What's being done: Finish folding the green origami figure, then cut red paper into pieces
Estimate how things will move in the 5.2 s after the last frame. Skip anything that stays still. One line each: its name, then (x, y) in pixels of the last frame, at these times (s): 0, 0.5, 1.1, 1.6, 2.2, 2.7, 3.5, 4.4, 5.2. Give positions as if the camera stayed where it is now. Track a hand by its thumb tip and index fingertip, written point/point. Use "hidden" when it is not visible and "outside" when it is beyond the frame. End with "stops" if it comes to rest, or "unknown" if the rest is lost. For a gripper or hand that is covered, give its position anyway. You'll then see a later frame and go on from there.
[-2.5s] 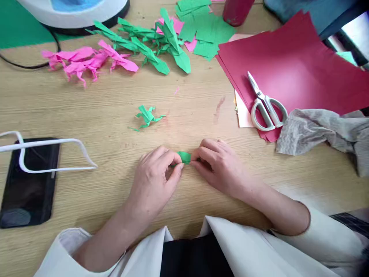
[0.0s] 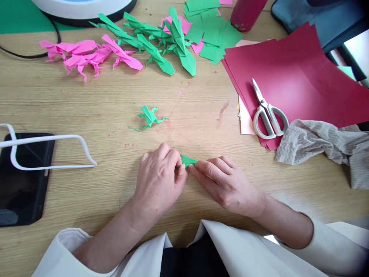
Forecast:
green folded origami paper: (186, 161) (187, 163) (184, 160) (183, 160) stops
left hand: (178, 164)/(178, 170) (179, 164)/(178, 169) (178, 164)/(178, 168) (176, 165)/(178, 171) (173, 167)/(173, 175) (168, 168)/(172, 173) (164, 187)/(176, 170) (173, 190)/(184, 171) (177, 189)/(182, 169)
right hand: (201, 179)/(189, 169) (206, 177)/(195, 170) (199, 178)/(187, 171) (201, 178)/(188, 173) (197, 178)/(183, 171) (197, 179)/(182, 170) (197, 181)/(182, 170) (195, 183)/(184, 173) (204, 181)/(192, 175)

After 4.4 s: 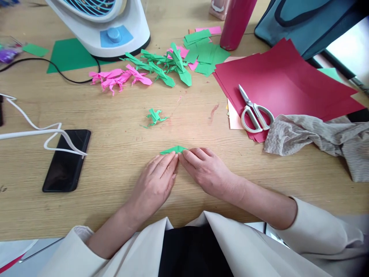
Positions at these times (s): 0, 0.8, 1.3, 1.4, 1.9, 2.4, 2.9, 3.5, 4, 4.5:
green folded origami paper: (176, 150) (177, 150) (177, 151) (177, 152) (180, 153) (176, 162) (192, 150) (192, 156) (188, 152) (186, 155)
left hand: (171, 174)/(179, 156) (175, 173)/(179, 156) (174, 172)/(179, 156) (174, 173)/(179, 157) (178, 156)/(178, 147) (181, 160)/(183, 156) (197, 152)/(192, 153) (194, 157)/(192, 159) (184, 151)/(183, 154) (180, 154)/(186, 153)
right hand: (189, 167)/(180, 161) (194, 164)/(186, 161) (199, 164)/(196, 165) (199, 163)/(198, 164) (209, 151)/(201, 156) (205, 154)/(193, 150) (197, 155)/(199, 159) (197, 158)/(198, 160) (194, 161)/(193, 150) (192, 160)/(190, 161)

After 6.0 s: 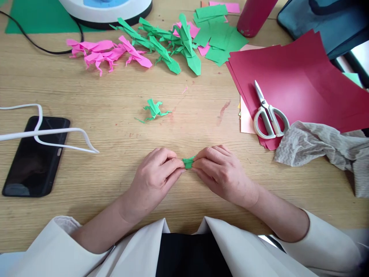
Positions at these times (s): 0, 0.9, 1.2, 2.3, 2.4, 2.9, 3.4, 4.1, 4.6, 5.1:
left hand: (181, 169)/(184, 169) (176, 166)/(177, 167) (176, 165)/(176, 167) (174, 163)/(173, 167) (174, 162)/(173, 167) (180, 163)/(173, 168) (179, 163)/(180, 160) (179, 161)/(183, 160) (175, 178)/(188, 165) (174, 180)/(189, 170)
right hand: (195, 168)/(195, 171) (195, 163)/(194, 166) (191, 165)/(194, 167) (193, 161)/(195, 166) (192, 162)/(195, 167) (191, 161)/(196, 166) (190, 160)/(190, 159) (199, 161)/(191, 161) stops

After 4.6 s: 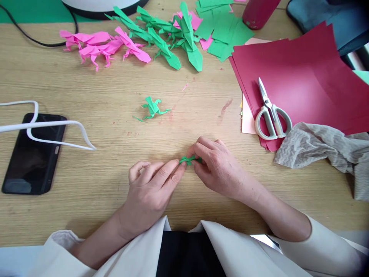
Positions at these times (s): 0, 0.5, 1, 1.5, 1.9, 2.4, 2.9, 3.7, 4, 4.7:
green folded origami paper: (188, 161) (188, 161) (188, 160) (186, 162) (184, 162) (191, 162) (195, 162) (198, 157) (195, 161) (195, 160)
left hand: (173, 178)/(187, 166) (173, 181)/(187, 170) (172, 180)/(188, 169) (170, 182)/(185, 167) (170, 183)/(180, 167) (179, 184)/(190, 167) (189, 185)/(195, 168) (187, 185)/(197, 167) (171, 182)/(191, 171) (177, 181)/(194, 168)
right hand: (196, 161)/(191, 161) (196, 161)/(191, 161) (195, 162)/(189, 160) (193, 160)/(190, 161) (194, 161)/(190, 161) (197, 160)/(191, 162) (203, 160)/(197, 162) (204, 161)/(204, 165) (199, 165)/(200, 168) (207, 171)/(198, 169)

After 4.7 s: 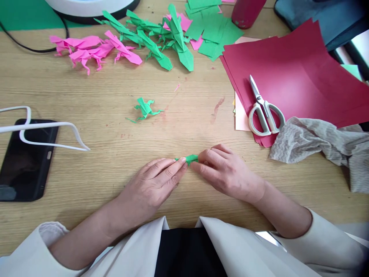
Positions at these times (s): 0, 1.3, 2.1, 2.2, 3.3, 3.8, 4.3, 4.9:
green folded origami paper: (190, 159) (190, 160) (189, 163) (189, 162) (163, 145) (165, 152) (168, 153) (166, 155)
left hand: (172, 181)/(188, 168) (173, 180)/(189, 167) (173, 187)/(188, 170) (174, 187)/(188, 170) (161, 145)/(155, 146) (165, 149)/(156, 155) (168, 150)/(159, 155) (168, 151)/(156, 158)
right hand: (201, 169)/(193, 168) (201, 175)/(194, 171) (197, 168)/(193, 164) (194, 167)/(190, 161) (159, 156)/(165, 151) (162, 158)/(170, 156) (161, 162)/(174, 163) (164, 160)/(171, 164)

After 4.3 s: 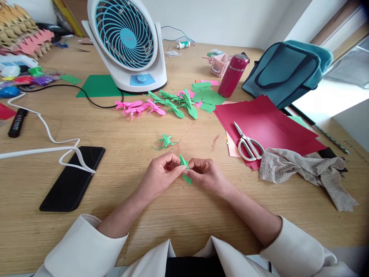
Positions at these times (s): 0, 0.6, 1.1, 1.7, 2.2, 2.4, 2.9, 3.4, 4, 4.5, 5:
right hand: (182, 174)/(189, 177) (182, 174)/(186, 178) (183, 175)/(189, 180) (183, 177)/(190, 182) (182, 179)/(189, 182) (181, 178)/(189, 182) (182, 172)/(190, 177) (185, 167)/(189, 171) (182, 171)/(187, 178) (180, 173)/(188, 178) (178, 175)/(189, 178)

